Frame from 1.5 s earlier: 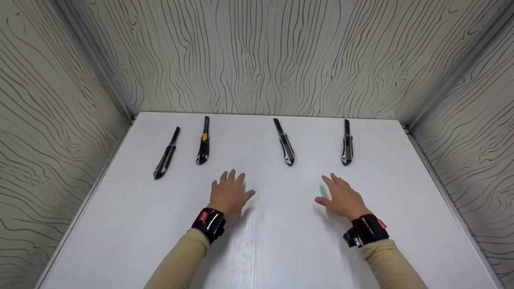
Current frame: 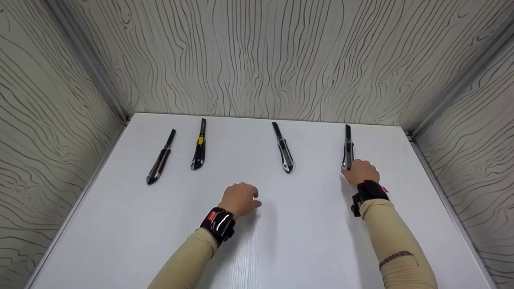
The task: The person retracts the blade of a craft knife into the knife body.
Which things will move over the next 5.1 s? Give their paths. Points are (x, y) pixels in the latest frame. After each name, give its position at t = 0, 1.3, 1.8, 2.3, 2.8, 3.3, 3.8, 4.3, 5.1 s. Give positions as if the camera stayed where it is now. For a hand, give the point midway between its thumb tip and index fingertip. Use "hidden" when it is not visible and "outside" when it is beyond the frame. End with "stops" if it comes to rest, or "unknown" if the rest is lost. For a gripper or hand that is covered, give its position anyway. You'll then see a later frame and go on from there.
silver and black craft knife: (349, 152) (347, 157) (344, 164) (324, 162) (297, 168) (281, 174) (279, 179) (278, 186) (283, 190)
left hand: (265, 207) (263, 207) (267, 208) (282, 203) (291, 196) (294, 197) (289, 203) (286, 210) (288, 216)
right hand: (353, 180) (352, 182) (349, 188) (331, 190) (310, 198) (297, 204) (294, 207) (297, 189) (287, 186)

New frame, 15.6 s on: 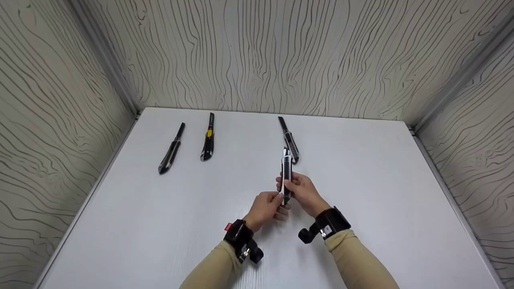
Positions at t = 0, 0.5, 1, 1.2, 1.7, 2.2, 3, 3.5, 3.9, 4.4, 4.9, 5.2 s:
silver and black craft knife: (287, 176) (286, 176) (286, 176) (286, 177) (286, 177) (284, 177) (283, 178) (287, 181) (292, 183) (299, 186) (311, 186) (323, 187)
left hand: (292, 205) (292, 205) (291, 205) (291, 205) (291, 205) (290, 205) (290, 206) (294, 209) (300, 212) (309, 217) (317, 218) (318, 217)
right hand: (289, 185) (289, 185) (288, 186) (288, 186) (288, 187) (286, 189) (285, 191) (289, 192) (294, 193) (302, 195) (315, 195) (328, 195)

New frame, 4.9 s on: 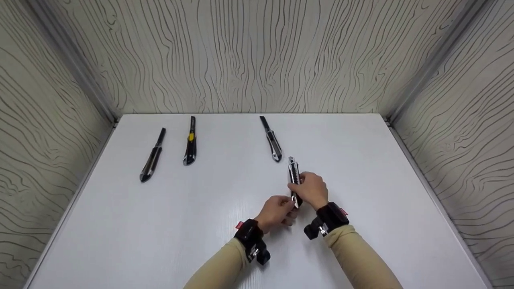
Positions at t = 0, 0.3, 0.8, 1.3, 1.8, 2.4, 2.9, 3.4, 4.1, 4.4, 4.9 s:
silver and black craft knife: (295, 182) (306, 182) (331, 177) (341, 176) stops
left hand: (303, 213) (303, 211) (293, 207) (282, 206) (280, 205) (278, 206) (276, 205) (267, 197) (259, 192) stops
right hand: (299, 190) (312, 190) (337, 186) (349, 186) (350, 187) (350, 187) (353, 181) (324, 174) (293, 165) (286, 163) (282, 160)

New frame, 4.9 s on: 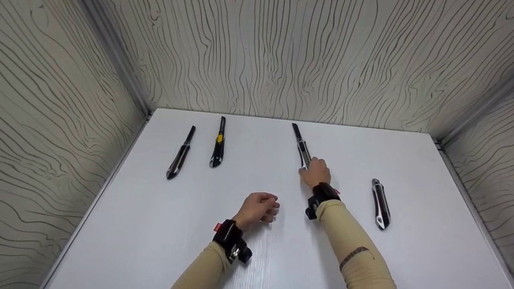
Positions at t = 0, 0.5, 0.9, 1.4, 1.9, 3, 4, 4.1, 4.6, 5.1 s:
silver and black craft knife: (304, 153) (304, 153) (303, 154) (303, 158) (300, 166) (294, 177) (296, 188) stops
left hand: (283, 207) (282, 206) (282, 207) (286, 205) (298, 201) (303, 198) (299, 208) (300, 209) (300, 208) (301, 216)
right hand: (312, 174) (312, 175) (312, 178) (312, 184) (311, 194) (304, 201) (305, 184) stops

